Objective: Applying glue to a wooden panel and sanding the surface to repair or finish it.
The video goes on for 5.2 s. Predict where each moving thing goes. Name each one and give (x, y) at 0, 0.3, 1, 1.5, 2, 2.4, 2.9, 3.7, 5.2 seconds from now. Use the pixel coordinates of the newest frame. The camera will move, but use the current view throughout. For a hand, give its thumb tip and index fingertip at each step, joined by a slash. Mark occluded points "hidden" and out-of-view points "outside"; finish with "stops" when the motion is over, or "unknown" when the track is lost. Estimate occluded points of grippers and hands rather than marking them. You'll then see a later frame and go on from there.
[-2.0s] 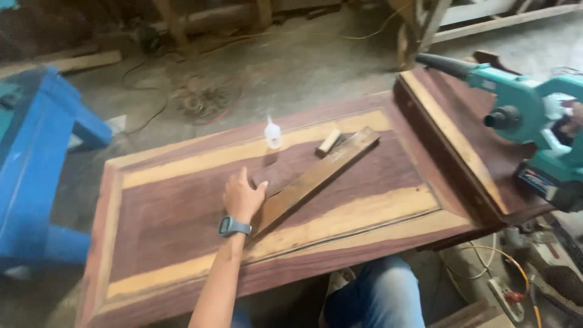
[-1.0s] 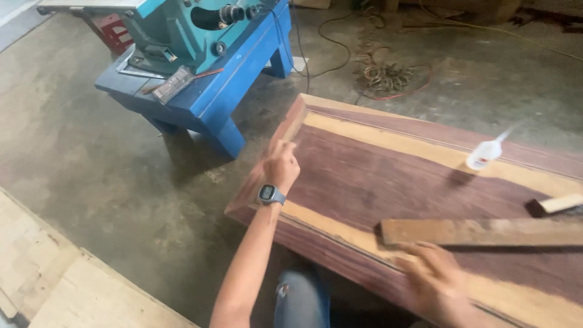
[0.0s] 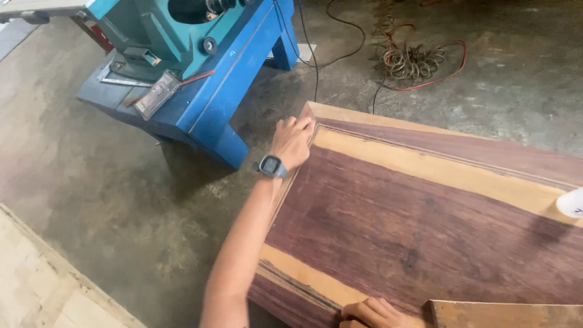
white glue bottle with long nozzle: (572, 203) (572, 203) (572, 203) (572, 203) (572, 203) (572, 203) (572, 203) (572, 203) (560, 165)
left hand: (302, 139)/(311, 127) (304, 132)/(313, 116) (305, 128)/(310, 114) (306, 129)/(310, 117) (302, 131)/(309, 115) (311, 129)/(310, 133) (316, 147)/(311, 129) (323, 146)/(314, 127) (314, 148)/(314, 131)
right hand: (344, 326)/(340, 326) outside/(343, 326) outside outside outside outside outside outside (529, 167)/(571, 166)

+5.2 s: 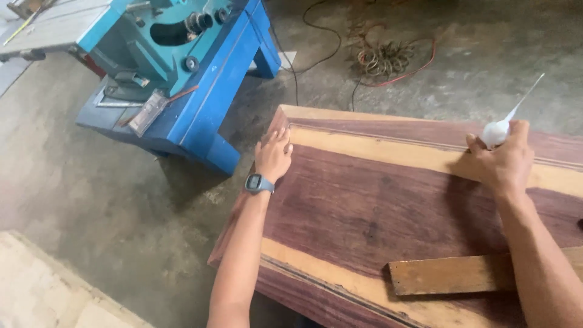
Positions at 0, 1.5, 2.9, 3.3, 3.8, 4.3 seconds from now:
white glue bottle with long nozzle: (496, 134) (484, 135) stops
left hand: (290, 143)/(288, 128) (280, 128)/(283, 114) (276, 137)/(285, 122) (274, 134)/(286, 119) (274, 140)/(286, 123) (277, 140)/(285, 126)

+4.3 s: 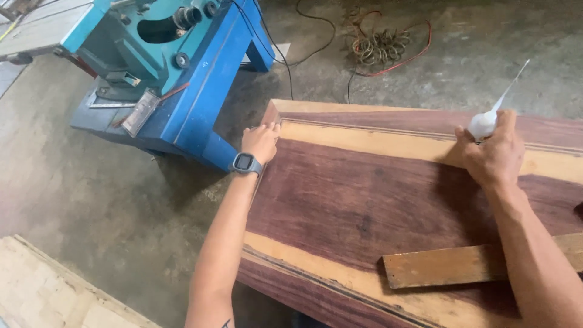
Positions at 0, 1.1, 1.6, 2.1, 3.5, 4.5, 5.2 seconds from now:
left hand: (272, 136)/(279, 121) (279, 126)/(278, 112) (281, 123)/(278, 109) (272, 126)/(278, 111) (280, 127)/(281, 114) (273, 126)/(278, 109) (265, 147)/(280, 128)

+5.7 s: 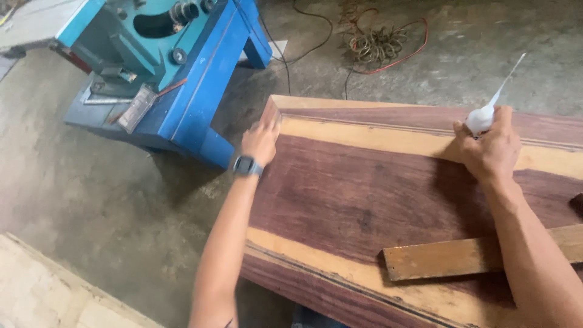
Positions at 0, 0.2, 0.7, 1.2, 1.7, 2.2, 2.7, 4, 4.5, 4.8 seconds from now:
folded brown sandpaper: (266, 127) (264, 122) (267, 129) (269, 128) (265, 125) (266, 125) (263, 127) (262, 114) (263, 116) (262, 107)
left hand: (268, 137)/(280, 122) (271, 135)/(282, 118) (268, 140)/(282, 124) (275, 138)/(283, 119) (270, 136)/(280, 119) (271, 136)/(281, 118) (268, 139)/(277, 123) (274, 125)/(278, 109) (272, 126)/(278, 111) (271, 117)/(279, 99)

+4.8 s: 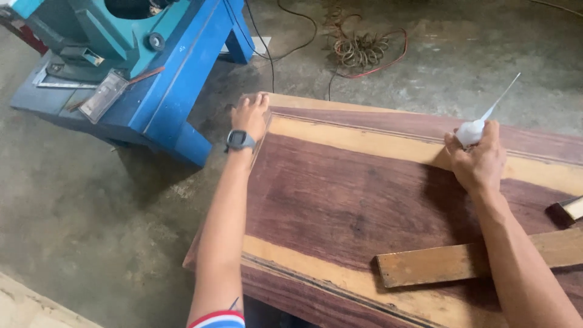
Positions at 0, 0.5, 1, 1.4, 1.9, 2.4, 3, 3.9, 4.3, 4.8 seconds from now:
folded brown sandpaper: (248, 104) (251, 106) (249, 111) (247, 106) (251, 112) (259, 108) (300, 175) (316, 206) (292, 221) (292, 221)
white glue bottle with long nozzle: (470, 133) (472, 131) (470, 133) (467, 131) (464, 132) (460, 133) (447, 152) (388, 210) stops
left hand: (257, 115)/(266, 97) (263, 116)/(267, 102) (258, 122)/(265, 108) (257, 116)/(264, 100) (262, 125)/(269, 110) (269, 120)/(273, 107) (290, 192)/(297, 168) (304, 212)/(299, 207) (287, 149)/(304, 138) (286, 119)/(298, 118)
right hand: (446, 135)/(473, 131) (448, 134)/(473, 130) (447, 136)/(472, 130) (445, 135)/(472, 130) (441, 135)/(469, 131) (439, 135)/(466, 131) (428, 162)/(439, 149) (387, 240)/(425, 199) (443, 192)/(441, 167) (450, 210)/(439, 185)

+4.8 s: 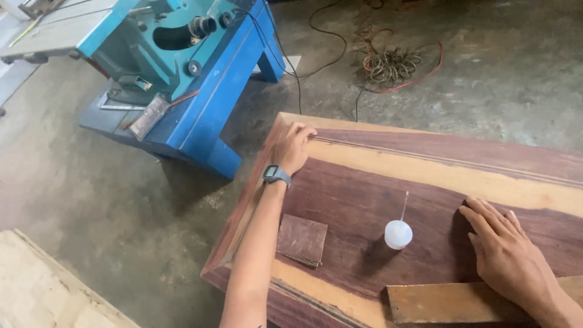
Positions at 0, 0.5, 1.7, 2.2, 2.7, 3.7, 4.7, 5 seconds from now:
white glue bottle with long nozzle: (398, 234) (398, 234) (364, 157) (335, 133) (329, 136) stops
left hand: (303, 136)/(314, 135) (307, 136)/(315, 138) (267, 135)/(269, 126) (261, 135)/(261, 126) (263, 134)/(263, 126) stops
right hand: (476, 237)/(463, 209) (476, 237)/(462, 209) (368, 167)/(379, 152) (339, 128)/(344, 132) (332, 132)/(339, 136) (331, 133)/(340, 137) (334, 135)/(341, 140) (335, 136)/(341, 140)

